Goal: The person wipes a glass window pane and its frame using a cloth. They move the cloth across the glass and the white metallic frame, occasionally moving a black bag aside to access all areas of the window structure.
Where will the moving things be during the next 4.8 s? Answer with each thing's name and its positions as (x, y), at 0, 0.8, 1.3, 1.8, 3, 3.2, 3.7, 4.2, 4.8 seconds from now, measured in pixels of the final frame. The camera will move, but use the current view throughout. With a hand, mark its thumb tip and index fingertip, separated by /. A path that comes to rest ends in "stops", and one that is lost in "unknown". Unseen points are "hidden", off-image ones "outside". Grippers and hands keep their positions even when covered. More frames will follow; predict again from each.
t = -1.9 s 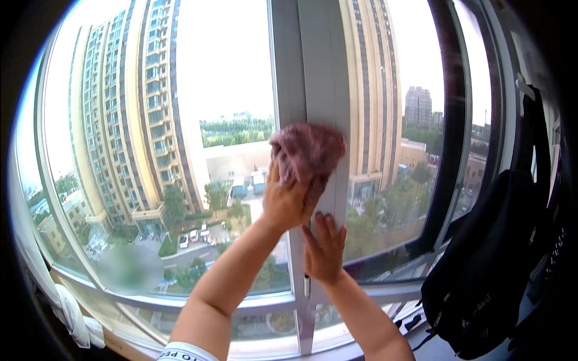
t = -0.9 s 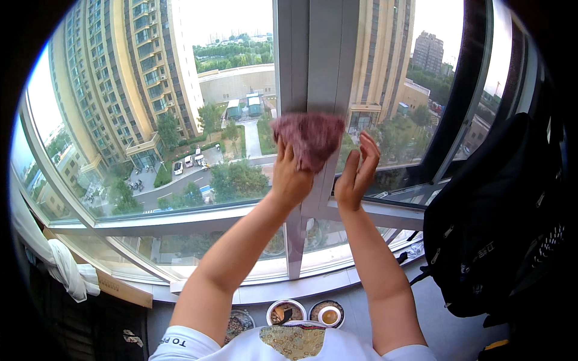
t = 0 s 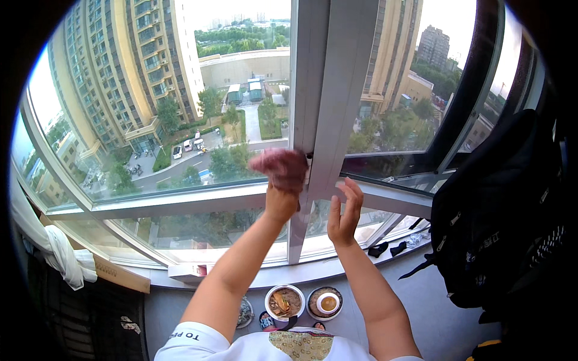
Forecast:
pink cleaning cloth: (282, 168) (297, 209) (290, 210) (287, 154) (286, 109) (280, 153) (252, 114) (319, 62) (326, 88)
left hand: (298, 187)/(304, 169) (309, 211)/(310, 201) (305, 214)/(308, 202) (310, 170)/(318, 154) (303, 122)/(309, 105) (286, 163)/(295, 150) (246, 116)/(247, 86) (325, 140)/(314, 102) (319, 130)/(309, 86)
right hand: (334, 197)/(340, 186) (336, 226)/(340, 217) (326, 223)/(329, 214) (327, 165)/(331, 150) (323, 106)/(328, 78) (314, 111)/(327, 79) (249, 100)/(234, 80) (306, 68)/(300, 46) (325, 94)/(325, 73)

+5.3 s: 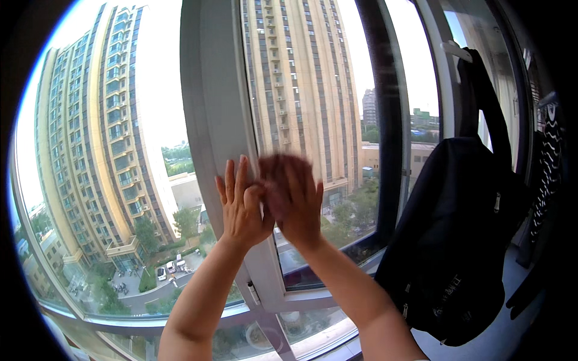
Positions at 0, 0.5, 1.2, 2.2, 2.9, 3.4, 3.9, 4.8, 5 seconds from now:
pink cleaning cloth: (284, 179) (343, 80) (293, 131) (421, 92) (399, 142) (422, 152) (413, 161) (304, 278) (307, 254)
black backpack: (450, 244) (450, 244) (450, 244) (450, 244) (450, 244) (471, 242) (470, 244) (449, 246) (449, 246)
left hand: (269, 204)/(262, 171) (283, 230)/(285, 197) (280, 230)/(280, 198) (283, 231)/(285, 198) (284, 228)/(284, 197) unknown
right hand: (273, 199)/(272, 173) (318, 103)/(338, 72) (299, 136)/(300, 121) (412, 97)/(422, 83) (384, 156)/(395, 135) (411, 161)/(424, 144) (403, 167)/(424, 149) (306, 287)/(297, 279) (308, 262)/(298, 251)

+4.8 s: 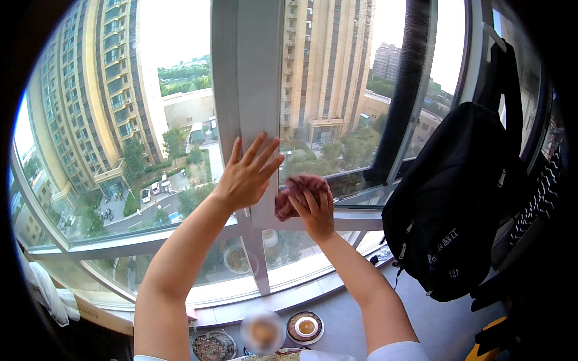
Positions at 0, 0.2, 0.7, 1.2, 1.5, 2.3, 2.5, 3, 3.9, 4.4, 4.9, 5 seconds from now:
pink cleaning cloth: (302, 195) (311, 169) (270, 105) (272, 219) (270, 229) (178, 238) (208, 231) (207, 235) (117, 248) (135, 246) (156, 243) (156, 242)
left hand: (265, 183)/(280, 157) (254, 210)/(261, 181) (247, 224)/(247, 194) (251, 251)/(247, 227) (254, 255)/(243, 238) (177, 249)/(170, 233) (203, 248)/(201, 232) (211, 237)/(213, 229) (131, 247)/(127, 242) (147, 249)/(142, 242) (173, 247)/(168, 239) (171, 247)/(167, 239)
right hand: (302, 205)/(295, 195) (310, 178)/(302, 165) (279, 124)/(272, 104) (269, 228)/(263, 222) (268, 238)/(261, 232) (180, 243)/(175, 232) (219, 237)/(217, 223) (238, 232)/(233, 221) (216, 244)/(210, 228) (193, 246)/(183, 235) (192, 248)/(183, 234) (198, 249)/(189, 234)

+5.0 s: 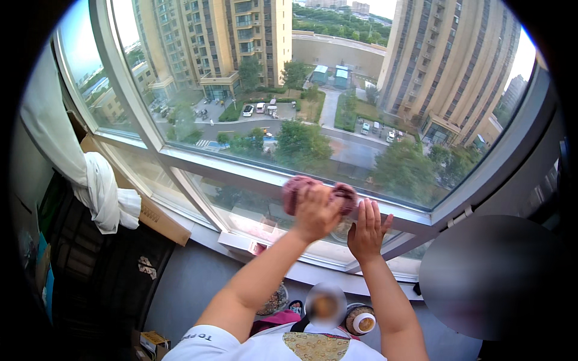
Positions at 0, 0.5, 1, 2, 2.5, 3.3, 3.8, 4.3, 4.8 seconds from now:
pink cleaning cloth: (318, 196) (378, 215) (389, 217) (404, 237) (389, 229) (410, 243) (402, 248) (403, 237) (447, 215)
left hand: (336, 211)/(336, 199) (391, 228)/(397, 219) (404, 225)/(410, 218) (407, 258)/(427, 249) (374, 227)/(392, 217) (380, 243)/(390, 222) (389, 232)/(390, 231) (360, 211)/(375, 207) (360, 212)/(376, 207)
right hand: (361, 223)/(363, 204) (388, 238)/(411, 221) (392, 255)/(413, 241) (418, 250)/(409, 237) (389, 233)/(397, 229) (428, 241)/(428, 229) (402, 253)/(415, 246) (389, 235)/(400, 230) (427, 219)/(446, 210)

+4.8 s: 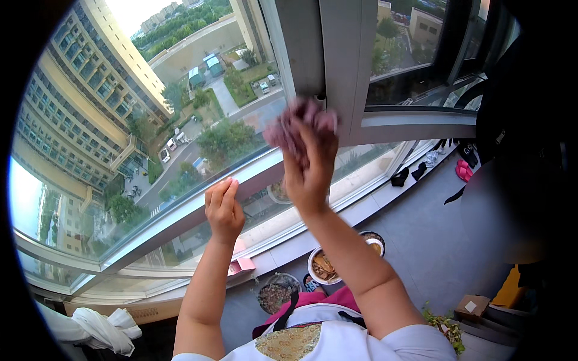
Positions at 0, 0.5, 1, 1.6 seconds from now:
pink cleaning cloth: (302, 129) (308, 192) (297, 190) (294, 182)
left hand: (230, 196)/(236, 180) (230, 196)/(237, 180) (222, 202)/(229, 188) (194, 226)/(195, 206)
right hand: (283, 152)/(290, 127) (296, 190)/(307, 177) (289, 192)/(298, 180) (280, 177)/(289, 165)

